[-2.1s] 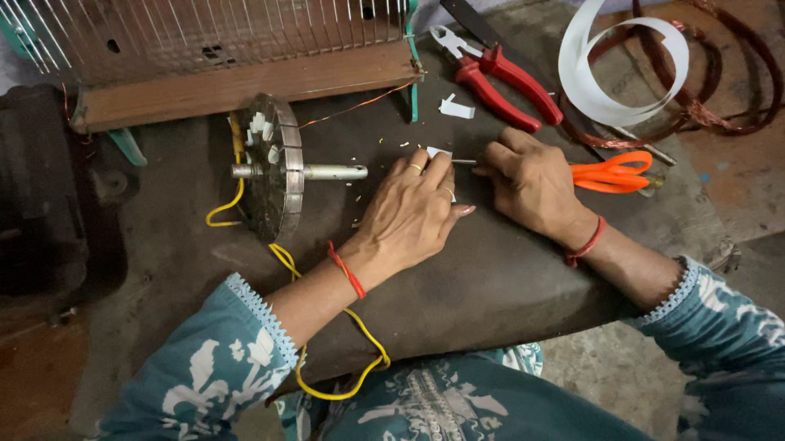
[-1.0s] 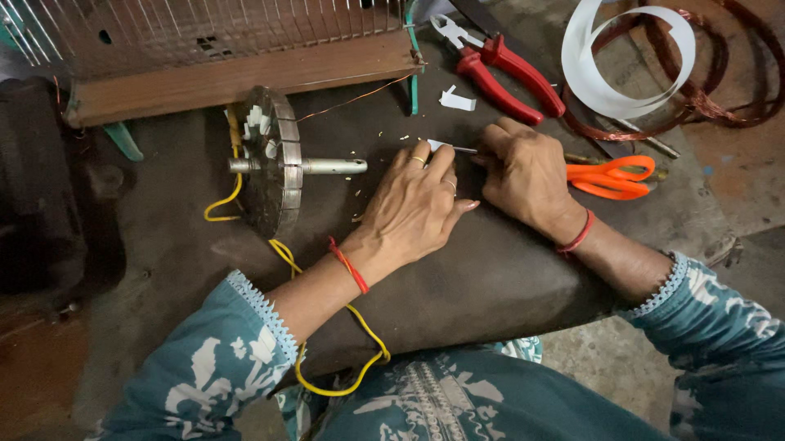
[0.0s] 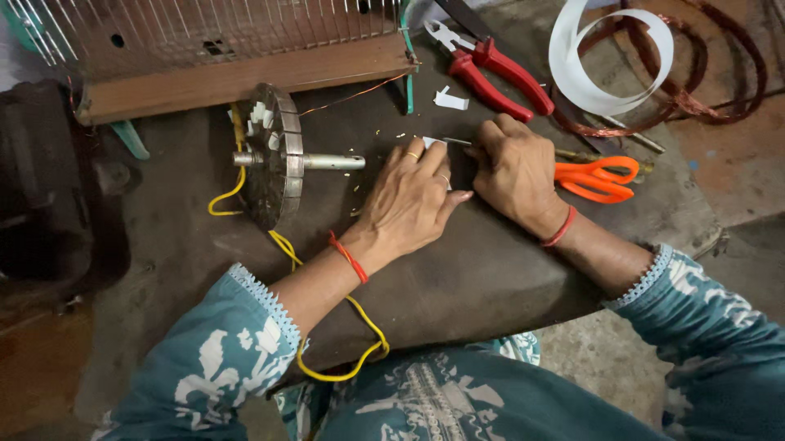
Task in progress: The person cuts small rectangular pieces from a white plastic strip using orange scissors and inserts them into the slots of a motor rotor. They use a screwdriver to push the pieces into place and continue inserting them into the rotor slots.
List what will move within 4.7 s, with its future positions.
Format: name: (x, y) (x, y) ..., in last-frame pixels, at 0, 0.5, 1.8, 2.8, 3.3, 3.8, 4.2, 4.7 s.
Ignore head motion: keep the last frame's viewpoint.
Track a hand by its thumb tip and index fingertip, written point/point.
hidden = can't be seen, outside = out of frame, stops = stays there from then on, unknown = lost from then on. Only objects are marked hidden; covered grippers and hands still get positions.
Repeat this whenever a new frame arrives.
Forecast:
left hand: (466, 200)/(440, 177) (442, 166)/(441, 140) (431, 164)/(437, 146) (430, 169)/(432, 139) stops
right hand: (474, 154)/(485, 149) (485, 153)/(486, 142) (488, 161)/(478, 152) (487, 168)/(480, 159) (487, 173)/(479, 160) (487, 165)/(478, 158) (488, 170)/(480, 158) (490, 173)/(482, 162)

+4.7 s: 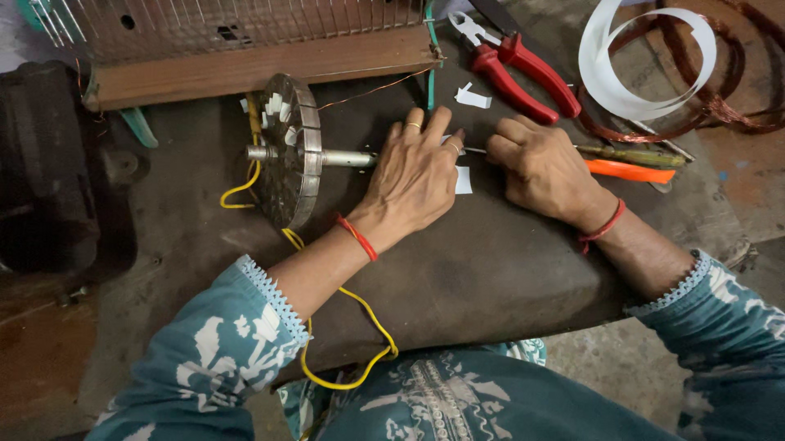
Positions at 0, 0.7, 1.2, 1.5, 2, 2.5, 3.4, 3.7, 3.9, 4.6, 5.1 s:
orange-handled scissors: (601, 168) (598, 174) (594, 162) (596, 166) (597, 169) (599, 169) (636, 151) stops
small white plastic piece: (455, 146) (456, 150) (457, 148) (458, 150) (458, 150) (455, 159) (447, 116) (441, 118) (443, 124) (450, 129) (449, 134)
left hand: (451, 164)/(456, 134) (449, 161)/(458, 134) (444, 154)/(454, 136) (446, 158)/(456, 138) (450, 161)/(455, 135) (440, 153)/(453, 131) (450, 123)/(447, 116) (437, 120)/(439, 118) (439, 115)/(444, 119) (443, 121)/(441, 124) (446, 129)/(441, 134)
right hand: (510, 169)/(503, 158) (511, 177)/(503, 161) (504, 161)/(493, 152) (507, 163)/(495, 150) (507, 169)/(500, 154) (509, 182)/(498, 172) (448, 136)/(462, 127) (453, 129)/(453, 120) (451, 128)/(452, 123) (458, 131)/(459, 124) (452, 131)/(458, 127)

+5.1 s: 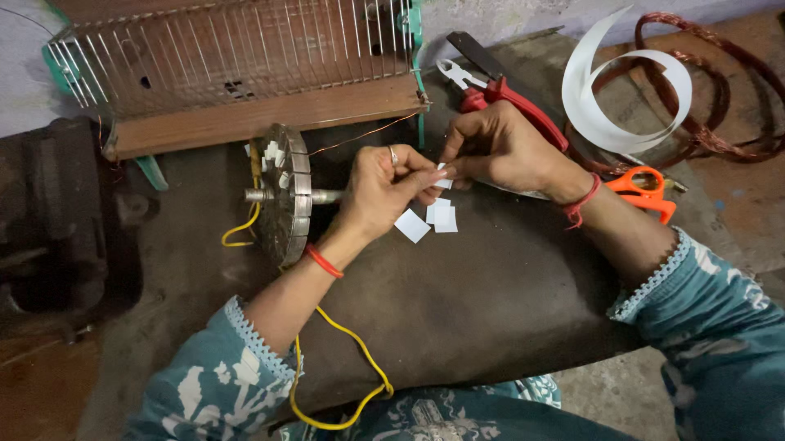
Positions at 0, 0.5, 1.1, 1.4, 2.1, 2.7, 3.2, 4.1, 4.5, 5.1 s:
left hand: (438, 171)/(434, 175) (438, 170)/(432, 178) (440, 171)/(429, 180) (438, 169)/(425, 179) (444, 176)/(433, 174) (434, 170)/(433, 165) (437, 168)/(440, 152) (438, 165)/(432, 172) (437, 162)/(431, 175) (434, 160)/(425, 173)

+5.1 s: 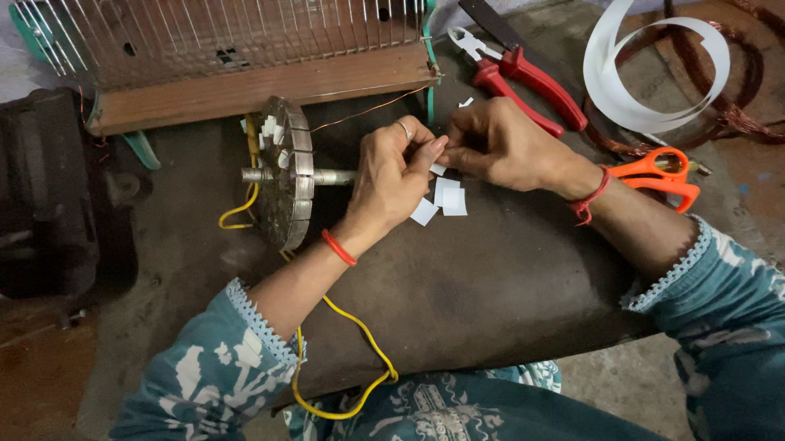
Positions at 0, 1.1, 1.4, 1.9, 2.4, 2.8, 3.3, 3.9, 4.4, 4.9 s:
orange-handled scissors: (623, 175) (623, 175) (623, 175) (623, 175) (623, 175) (605, 171) (609, 116) (591, 145) (591, 131) (584, 126)
small white plastic piece: (438, 165) (439, 176) (442, 177) (460, 176) (452, 160) (446, 147) stops
left hand: (442, 139)/(432, 153) (443, 148)/(431, 155) (446, 152)/(434, 159) (465, 159)/(455, 160) (464, 161)/(454, 152) (472, 215)/(448, 159) (474, 212)/(453, 158) (484, 204)/(455, 147) (483, 205)/(452, 159) (482, 208)/(454, 158)
right hand: (443, 159)/(459, 161) (443, 172)/(460, 174) (448, 175)/(465, 173) (483, 172)/(489, 153) (512, 176)/(501, 128) (492, 159)/(485, 130) (489, 151)/(484, 136) (481, 147)/(485, 132) (480, 156)/(476, 146) (478, 155)/(477, 142)

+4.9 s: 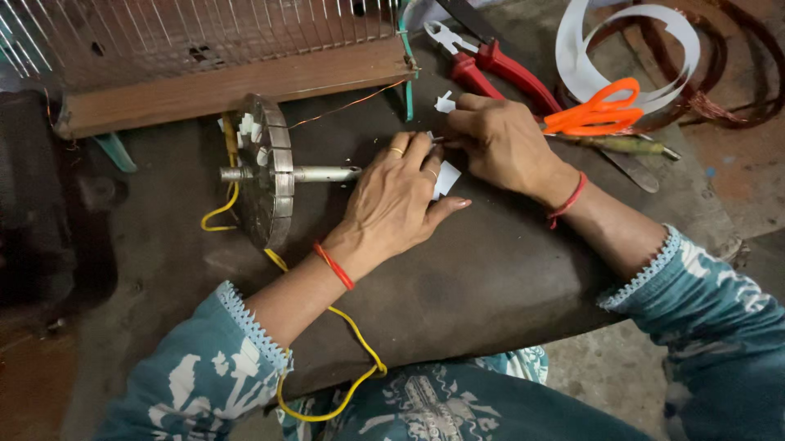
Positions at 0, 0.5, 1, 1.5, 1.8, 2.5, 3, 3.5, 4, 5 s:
orange-handled scissors: (562, 121) (562, 133) (559, 143) (561, 155) (567, 128) (566, 130) (564, 149) (581, 148) (575, 149) (568, 148)
small white plastic piece: (428, 140) (429, 147) (431, 148) (432, 145) (428, 143) hidden hidden (434, 150) (433, 155) (432, 157)
left hand: (465, 204)/(435, 154) (467, 207)/(435, 168) (469, 208)/(432, 170) (468, 208)/(433, 171) (469, 206)/(434, 158) (471, 208)/(433, 169) (466, 205)/(433, 169) (444, 182)/(433, 110) (436, 183)/(425, 94) (431, 183)/(416, 120)

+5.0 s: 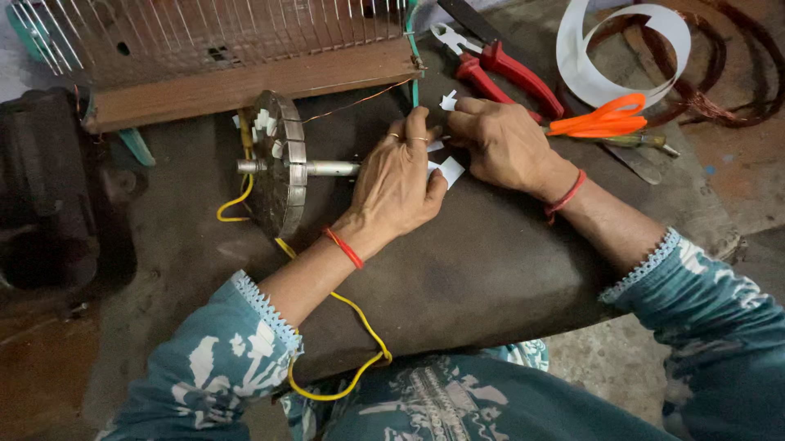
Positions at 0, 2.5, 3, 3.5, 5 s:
coiled white plastic strip: (622, 51) outside (646, 58) (687, 45) (687, 45)
small white plastic piece: (435, 145) (431, 140) (431, 135) (428, 134) (424, 133)
left hand: (434, 171)/(420, 108) (430, 154)/(429, 123) (424, 142)/(429, 110) (419, 122)/(411, 74) (421, 129)/(398, 87)
right hand: (464, 149)/(455, 134) (502, 9)/outside (651, 18)/outside (438, 138)/(439, 123) (429, 152)/(428, 122)

